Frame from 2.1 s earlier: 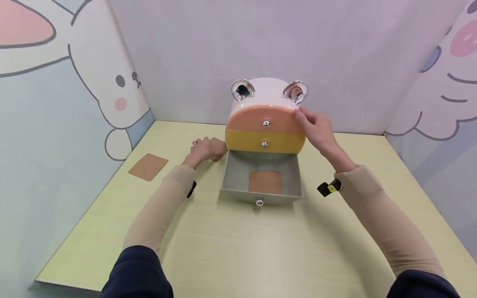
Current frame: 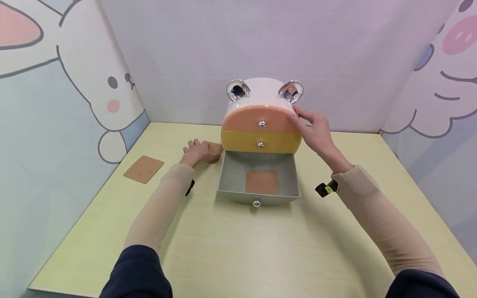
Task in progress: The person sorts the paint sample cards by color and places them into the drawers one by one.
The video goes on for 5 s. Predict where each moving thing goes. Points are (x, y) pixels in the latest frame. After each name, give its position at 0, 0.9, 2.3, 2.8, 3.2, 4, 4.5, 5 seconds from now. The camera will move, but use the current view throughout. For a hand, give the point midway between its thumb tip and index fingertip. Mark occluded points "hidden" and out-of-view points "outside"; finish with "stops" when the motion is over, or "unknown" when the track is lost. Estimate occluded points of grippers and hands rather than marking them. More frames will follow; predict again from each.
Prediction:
brown square card: (212, 151) (210, 153) (199, 159) (211, 165) (227, 168) (256, 172) (253, 182) (253, 182)
left hand: (213, 152) (209, 153) (200, 157) (212, 166) (229, 170) (258, 175) (219, 161) (149, 166)

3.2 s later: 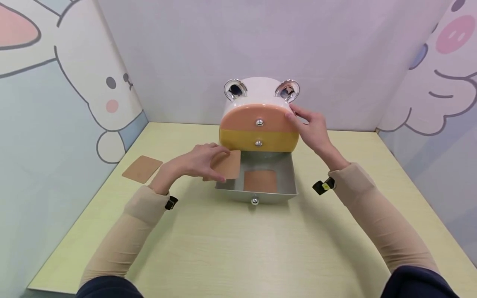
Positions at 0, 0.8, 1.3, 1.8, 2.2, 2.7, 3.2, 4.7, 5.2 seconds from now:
brown square card: (224, 166) (253, 169) (250, 179) stops
brown square card: (142, 169) (142, 169) (142, 169) (146, 167) (147, 167) (147, 167) (152, 164) (203, 159) (227, 162)
left hand: (227, 168) (256, 173) (217, 160) (148, 165) (143, 164) (143, 163) (149, 161) (203, 160) (227, 166)

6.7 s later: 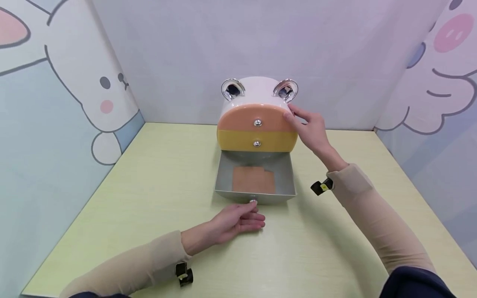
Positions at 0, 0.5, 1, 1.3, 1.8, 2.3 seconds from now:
grey drawer with silver knob: (256, 177) (255, 177) (256, 177) (256, 175) (256, 171) (256, 164)
left hand: (259, 211) (259, 204) (261, 203) (261, 201) (260, 192) (260, 182)

